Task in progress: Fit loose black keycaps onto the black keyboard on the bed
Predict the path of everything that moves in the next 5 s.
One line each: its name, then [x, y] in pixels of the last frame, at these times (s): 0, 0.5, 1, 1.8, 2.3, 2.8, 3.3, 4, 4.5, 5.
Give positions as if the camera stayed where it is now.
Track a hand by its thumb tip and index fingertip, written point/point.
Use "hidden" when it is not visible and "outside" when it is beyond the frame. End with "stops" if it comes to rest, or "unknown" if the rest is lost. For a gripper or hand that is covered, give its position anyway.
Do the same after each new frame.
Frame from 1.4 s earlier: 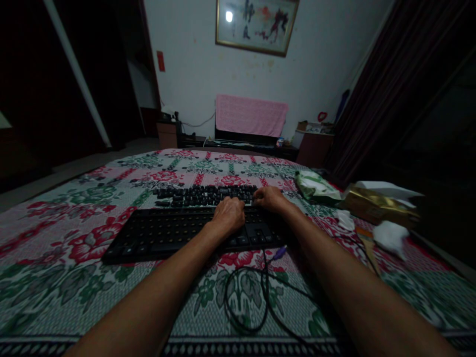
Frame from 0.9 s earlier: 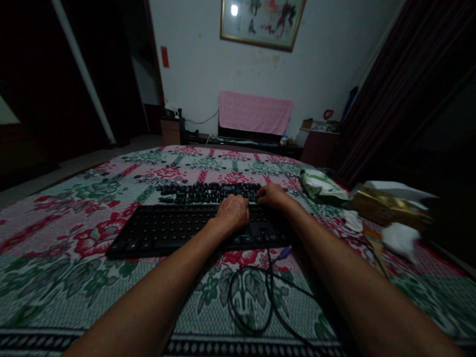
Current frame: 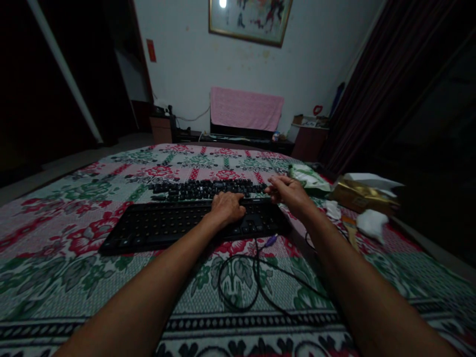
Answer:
black keyboard: [196, 224] [181, 225] stops
black keycap: [269, 186] [257, 195] [251, 201] [260, 200] [263, 201] [262, 200] [263, 203] [269, 201] [263, 203] [264, 203]
left hand: [242, 207]/[242, 197] [230, 207]/[232, 200] [235, 208]/[239, 202] [232, 208]/[234, 204] [237, 208]/[233, 203] stops
right hand: [270, 178]/[269, 182] [259, 188]/[256, 191] [253, 197]/[253, 201] [259, 197]/[262, 197] [261, 202]/[261, 203] [257, 203]/[258, 202] [259, 204]/[257, 203] [261, 204]/[262, 207] [257, 206]/[257, 206] [257, 208]/[256, 207]

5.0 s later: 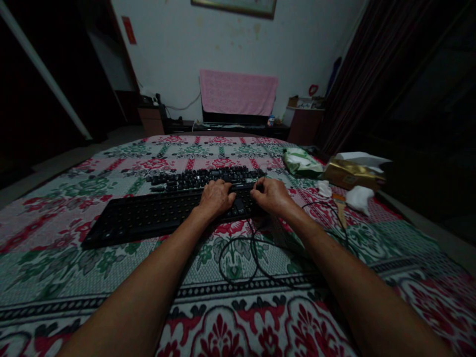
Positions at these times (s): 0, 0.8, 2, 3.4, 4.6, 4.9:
black keycap: [259, 186] [254, 189] [246, 187] hidden hidden hidden
left hand: [235, 194]/[231, 188] [247, 218]/[234, 192] [246, 196]/[241, 197] [229, 189]/[229, 190] [225, 190]/[224, 194] [225, 189]/[224, 193]
right hand: [253, 191]/[252, 190] [252, 191]/[251, 190] [251, 180]/[251, 184] [244, 194]/[244, 193] [250, 179]/[251, 178] [247, 179]/[249, 178]

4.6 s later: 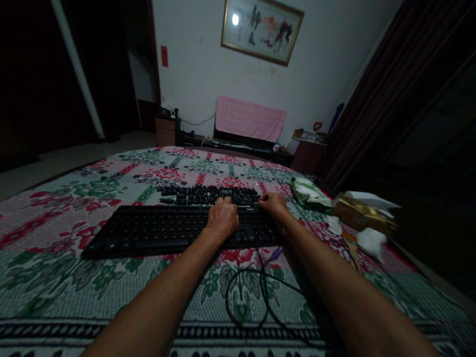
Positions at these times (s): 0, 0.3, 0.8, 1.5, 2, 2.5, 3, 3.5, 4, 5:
black keycap: [264, 197] [263, 198] [263, 199] [280, 204] [279, 210] [278, 214] [276, 216] [276, 216] [280, 214] [264, 213]
left hand: [236, 212]/[234, 215] [236, 212]/[234, 215] [236, 212]/[234, 215] [237, 212]/[233, 215] [237, 213]/[233, 214] [237, 212]/[233, 214] [240, 213]/[235, 214] [266, 245]/[252, 216] [266, 245]/[251, 216] [257, 222]/[256, 219]
right hand: [259, 203]/[260, 202] [256, 203]/[258, 202] [257, 201]/[259, 202] [281, 197]/[278, 206] [278, 211]/[276, 217] [274, 215]/[271, 219] [271, 223]/[270, 224] [271, 221]/[270, 221] [274, 219]/[273, 221] [263, 209]/[262, 212]

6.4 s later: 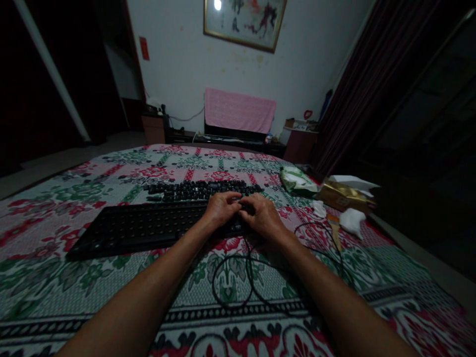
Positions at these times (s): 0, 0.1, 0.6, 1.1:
left hand: [239, 206]/[241, 196] [238, 206]/[241, 197] [232, 200]/[237, 196] [226, 205]/[228, 203]
right hand: [242, 211]/[239, 204] [242, 211]/[239, 205] [253, 201]/[253, 196] [257, 195]/[255, 192]

